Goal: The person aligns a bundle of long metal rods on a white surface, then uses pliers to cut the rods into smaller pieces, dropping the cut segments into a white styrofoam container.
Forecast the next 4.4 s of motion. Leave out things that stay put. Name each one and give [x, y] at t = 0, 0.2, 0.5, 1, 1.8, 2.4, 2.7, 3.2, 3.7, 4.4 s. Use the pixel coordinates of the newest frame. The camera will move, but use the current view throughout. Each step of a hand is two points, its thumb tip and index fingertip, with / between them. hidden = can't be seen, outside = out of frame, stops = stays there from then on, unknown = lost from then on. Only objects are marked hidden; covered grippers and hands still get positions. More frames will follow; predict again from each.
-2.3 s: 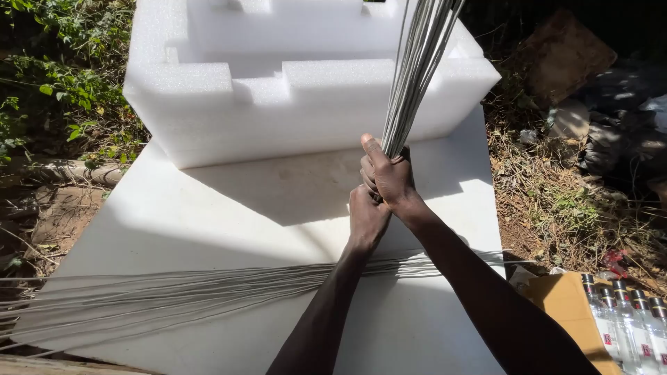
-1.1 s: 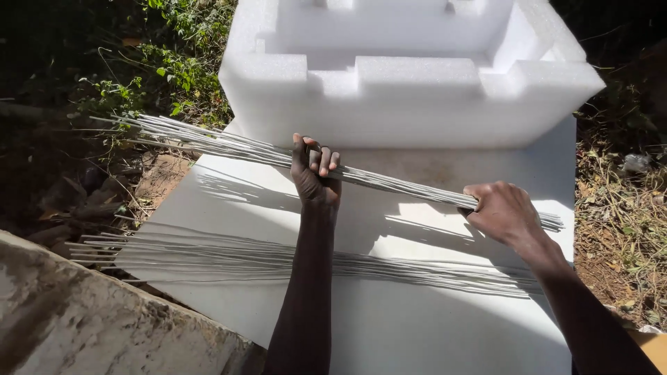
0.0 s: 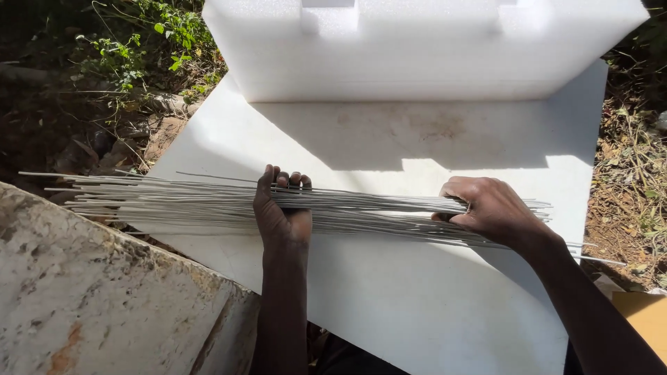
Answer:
bundle of long grey metal rods: [297, 200] [299, 206] [294, 205] [308, 193] [341, 193] [363, 193] [355, 193] [327, 191] [335, 181] [331, 184]
left hand: [270, 167]/[274, 169] [271, 169]/[274, 172] [274, 168]/[275, 167] [319, 198]/[262, 169] [404, 216]/[397, 179] [420, 226]/[410, 182] [443, 225]/[431, 187] [441, 209]/[430, 178] [439, 203]/[448, 167] [438, 216]/[447, 173]
right hand: [446, 220]/[447, 209] [432, 223]/[443, 210] [406, 256]/[418, 195] [410, 225]/[420, 184] outside/[660, 220] [596, 226]/[603, 188] [567, 223]/[595, 186] [496, 238]/[491, 235] [470, 249]/[476, 249] [461, 240]/[466, 224]

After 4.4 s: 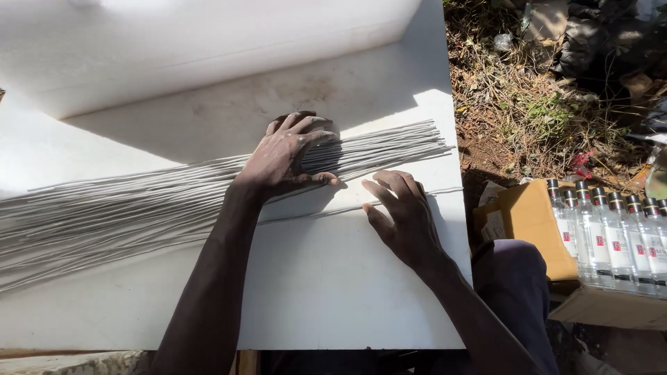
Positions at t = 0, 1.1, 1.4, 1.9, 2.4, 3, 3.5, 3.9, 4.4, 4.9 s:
bundle of long grey metal rods: [208, 193] [210, 189] [209, 189] [212, 187] [213, 188] [216, 188] stops
left hand: [336, 189]/[332, 141] [337, 177]/[332, 140] [334, 174]/[331, 142] [334, 163]/[330, 143] [335, 173]/[331, 142] [340, 183]/[333, 141] [336, 182]/[332, 141] [338, 181]/[333, 139] [342, 180]/[334, 139] [337, 177]/[332, 140]
right hand: [364, 205]/[364, 187] [366, 199]/[367, 198] [366, 181]/[357, 167] [370, 174]/[365, 170] [363, 180]/[371, 180] [364, 179]/[369, 181] [371, 192]/[370, 197] [373, 188]/[371, 192] [371, 202]/[367, 200] [366, 180]/[368, 181]

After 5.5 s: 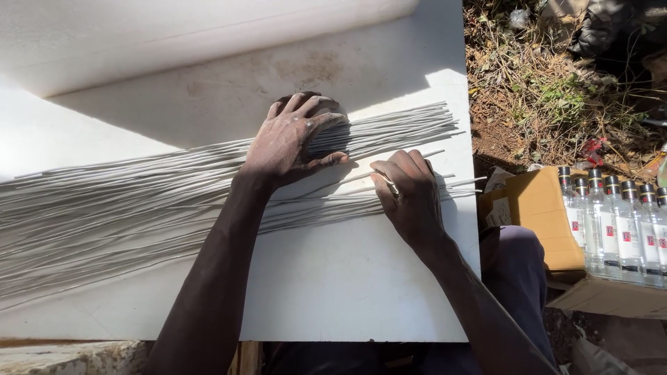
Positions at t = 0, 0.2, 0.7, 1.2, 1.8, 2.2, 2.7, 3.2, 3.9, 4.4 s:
right hand: [376, 173]/[372, 169] [374, 176]/[373, 179] [374, 171]/[364, 158] [369, 173]/[371, 173] [370, 187]/[375, 194] [374, 176]/[356, 157] [369, 185]/[365, 188] [382, 173]/[373, 157] [382, 171]/[375, 149] [377, 166]/[385, 175]

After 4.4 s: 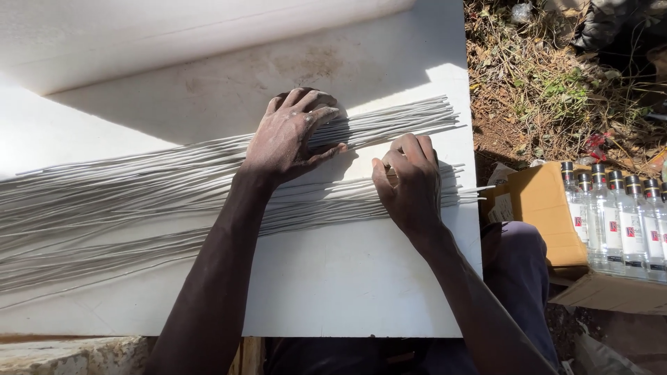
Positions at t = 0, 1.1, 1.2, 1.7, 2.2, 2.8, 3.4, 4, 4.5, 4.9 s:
right hand: [378, 162]/[385, 171] [378, 163]/[374, 136] [379, 164]/[372, 137] [377, 167]/[381, 171] [379, 165]/[366, 142] [372, 165]/[385, 183] [380, 166]/[377, 150] [368, 170]/[380, 190] [383, 161]/[376, 137] [382, 157]/[369, 142]

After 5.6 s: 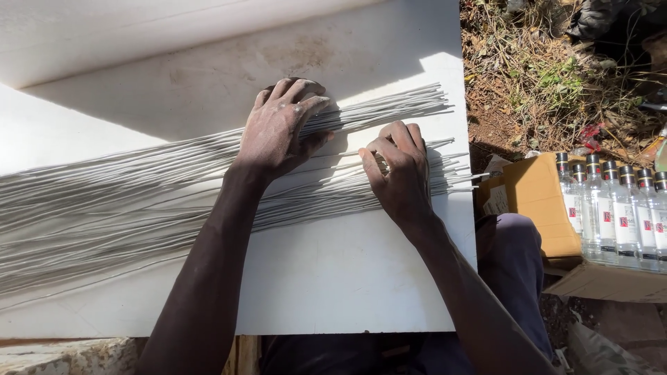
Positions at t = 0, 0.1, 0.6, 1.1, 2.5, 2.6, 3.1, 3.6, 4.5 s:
right hand: [365, 150]/[370, 161] [365, 149]/[373, 162] [358, 164]/[377, 182] [369, 157]/[381, 168] [366, 151]/[367, 146] [365, 151]/[367, 150] [368, 153]/[360, 124] [366, 150]/[354, 126] [367, 144]/[358, 119]

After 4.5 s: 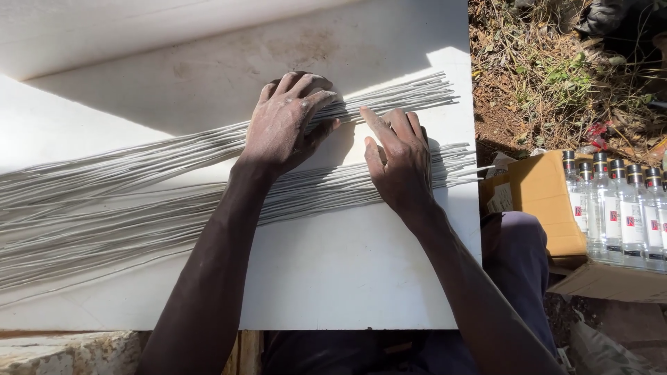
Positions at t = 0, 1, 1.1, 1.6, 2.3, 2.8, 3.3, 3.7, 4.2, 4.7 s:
right hand: [371, 140]/[362, 114] [370, 140]/[363, 121] [369, 143]/[364, 123] [366, 141]/[375, 149] [367, 144]/[366, 124] [369, 142]/[382, 160] [368, 145]/[367, 117] [369, 142]/[383, 154] [377, 141]/[369, 135] [368, 145]/[360, 119]

